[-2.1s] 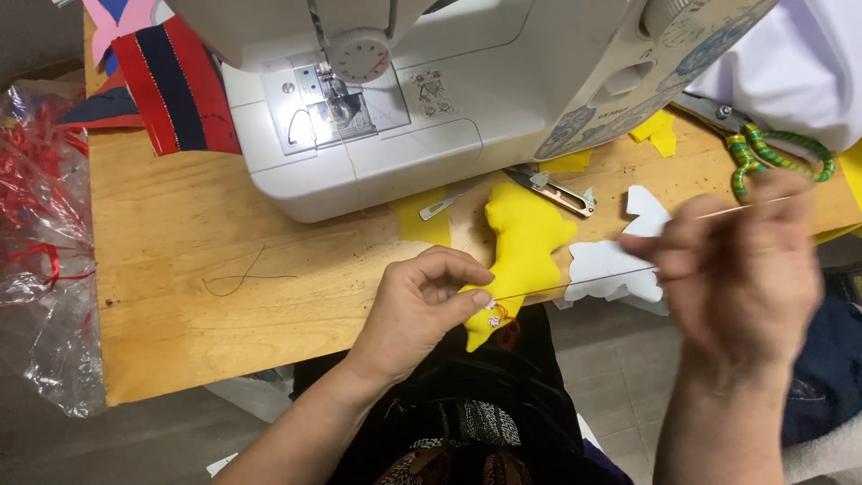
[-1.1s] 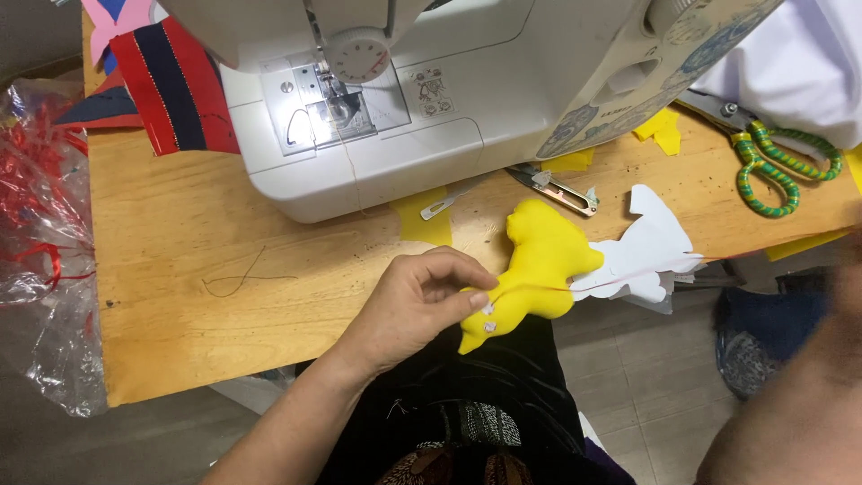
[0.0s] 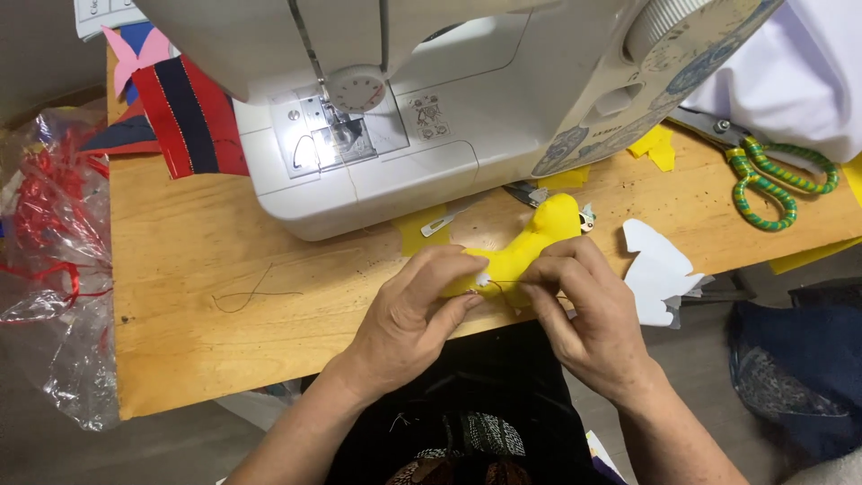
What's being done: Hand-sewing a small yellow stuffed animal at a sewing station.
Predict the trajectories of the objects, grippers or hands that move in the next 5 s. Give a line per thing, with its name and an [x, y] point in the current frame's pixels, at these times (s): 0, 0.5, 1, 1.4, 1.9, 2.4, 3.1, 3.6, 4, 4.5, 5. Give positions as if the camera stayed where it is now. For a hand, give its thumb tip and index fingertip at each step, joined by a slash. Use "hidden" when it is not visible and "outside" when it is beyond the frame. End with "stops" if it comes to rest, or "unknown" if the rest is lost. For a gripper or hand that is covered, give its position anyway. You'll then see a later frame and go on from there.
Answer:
yellow stuffed animal: [521, 253] [512, 268] [514, 289] [516, 296] [519, 297] [516, 295] [521, 293] [524, 292] [520, 293] [510, 298] [508, 298]
sewing needle with red thread: [513, 283] [507, 290] [509, 305] [511, 315] [514, 318] [511, 321] [518, 328] [517, 330] [513, 331] [505, 328] [505, 327]
left hand: [476, 301]/[480, 265] [472, 302]/[474, 269] [465, 315]/[481, 305] [470, 319]/[483, 307] [472, 323]/[486, 312] [471, 325]/[484, 316] [473, 331]/[482, 319] [473, 333]/[486, 324] [475, 335]/[488, 326] [481, 327]/[479, 318] [476, 322]/[473, 312]
right hand: [527, 285]/[528, 278] [526, 296]/[524, 299] [531, 314]/[531, 323] [532, 323]/[533, 332] [534, 327]/[532, 333] [532, 331]/[529, 330] [541, 335]/[542, 342] [537, 335]/[538, 343] [536, 340]/[532, 342] [527, 337]/[522, 339] [526, 336]/[524, 338]

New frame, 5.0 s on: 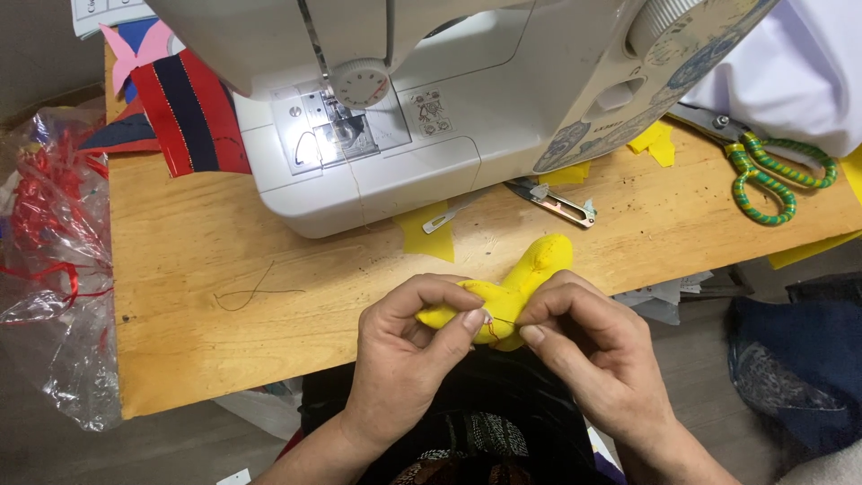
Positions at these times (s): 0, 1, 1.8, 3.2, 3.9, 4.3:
left hand: [479, 316]/[476, 307] [481, 316]/[479, 311] [482, 318]/[479, 314] [483, 317]/[478, 309] [479, 314]/[475, 307] [487, 315]/[461, 277]
right hand: [529, 330]/[527, 333] [533, 326]/[530, 332] [529, 330]/[525, 335] [527, 327]/[523, 329] [517, 328]/[513, 328] [509, 323]/[521, 311]

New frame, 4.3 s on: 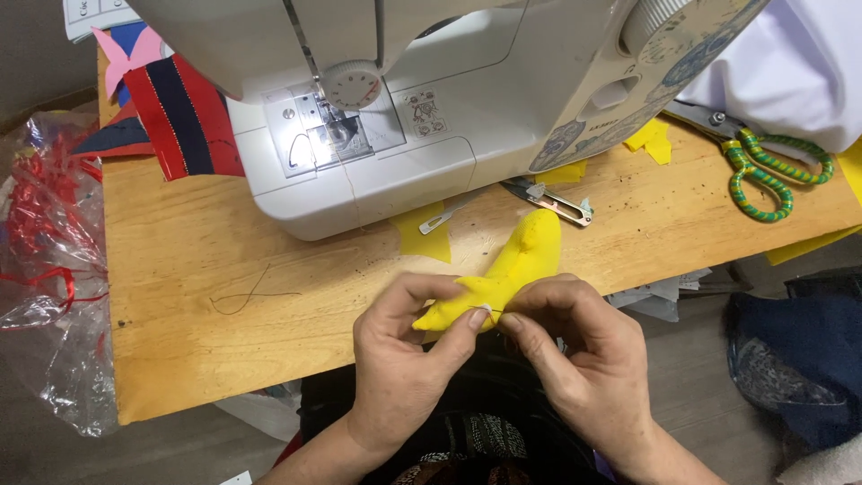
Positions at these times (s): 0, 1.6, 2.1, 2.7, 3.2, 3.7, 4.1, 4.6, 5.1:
yellow stuffed animal: [506, 276] [520, 308] [524, 317] [512, 340] [470, 362] [482, 380] [484, 391] stops
sewing needle with red thread: [497, 311] hidden hidden [656, 279] [608, 311] [547, 351] [518, 340] [509, 344] [505, 346]
left hand: [483, 316]/[457, 278] [479, 308]/[466, 282] [480, 309]/[468, 284] [477, 303]/[467, 287] [457, 285]/[470, 263] [471, 340]/[470, 296] [478, 333]/[476, 330] stops

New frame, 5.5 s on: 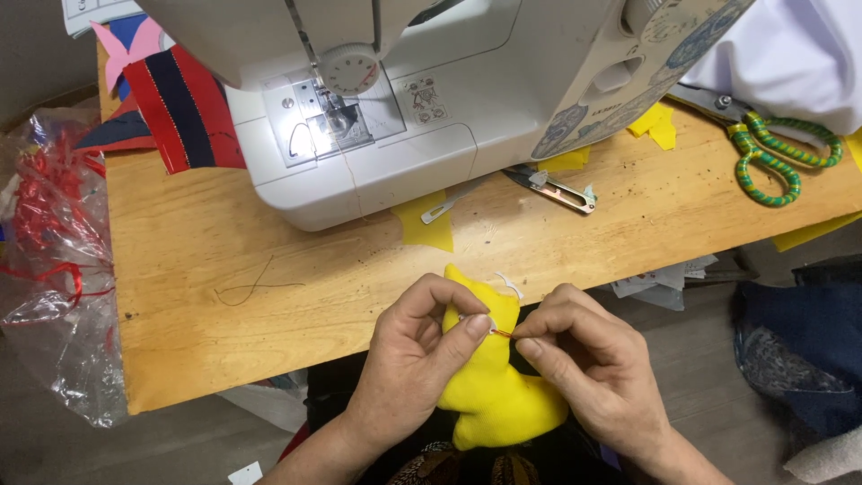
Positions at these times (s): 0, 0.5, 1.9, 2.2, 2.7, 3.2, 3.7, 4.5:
right hand: [525, 344]/[518, 344] [520, 345]/[517, 346] [538, 344]/[532, 346] [531, 344]/[525, 347] [529, 346]/[522, 346] [525, 345]/[520, 344] [522, 347]/[517, 346] [515, 340]/[516, 323]

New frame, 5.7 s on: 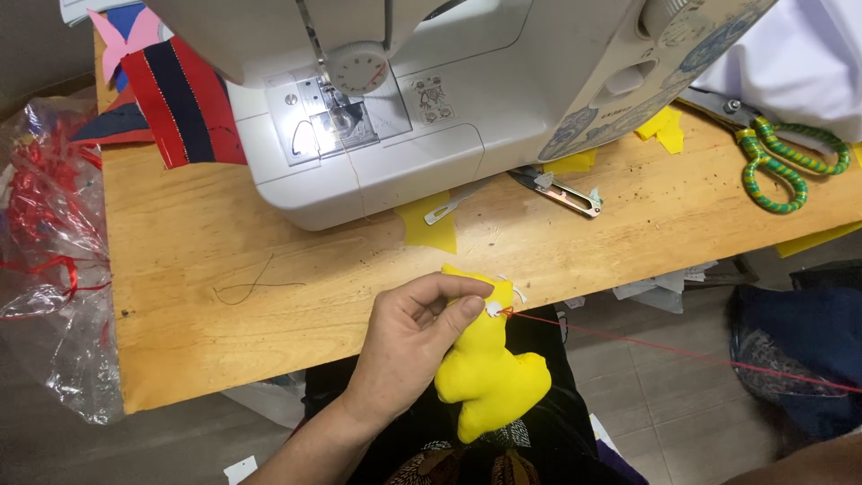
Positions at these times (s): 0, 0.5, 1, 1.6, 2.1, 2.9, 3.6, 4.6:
yellow stuffed animal: [485, 364] [485, 361] [496, 369] [498, 379] [501, 381] stops
left hand: [480, 302]/[491, 291] [477, 300]/[487, 289] [499, 331]/[502, 299] [511, 340]/[510, 314] [514, 342]/[514, 318] stops

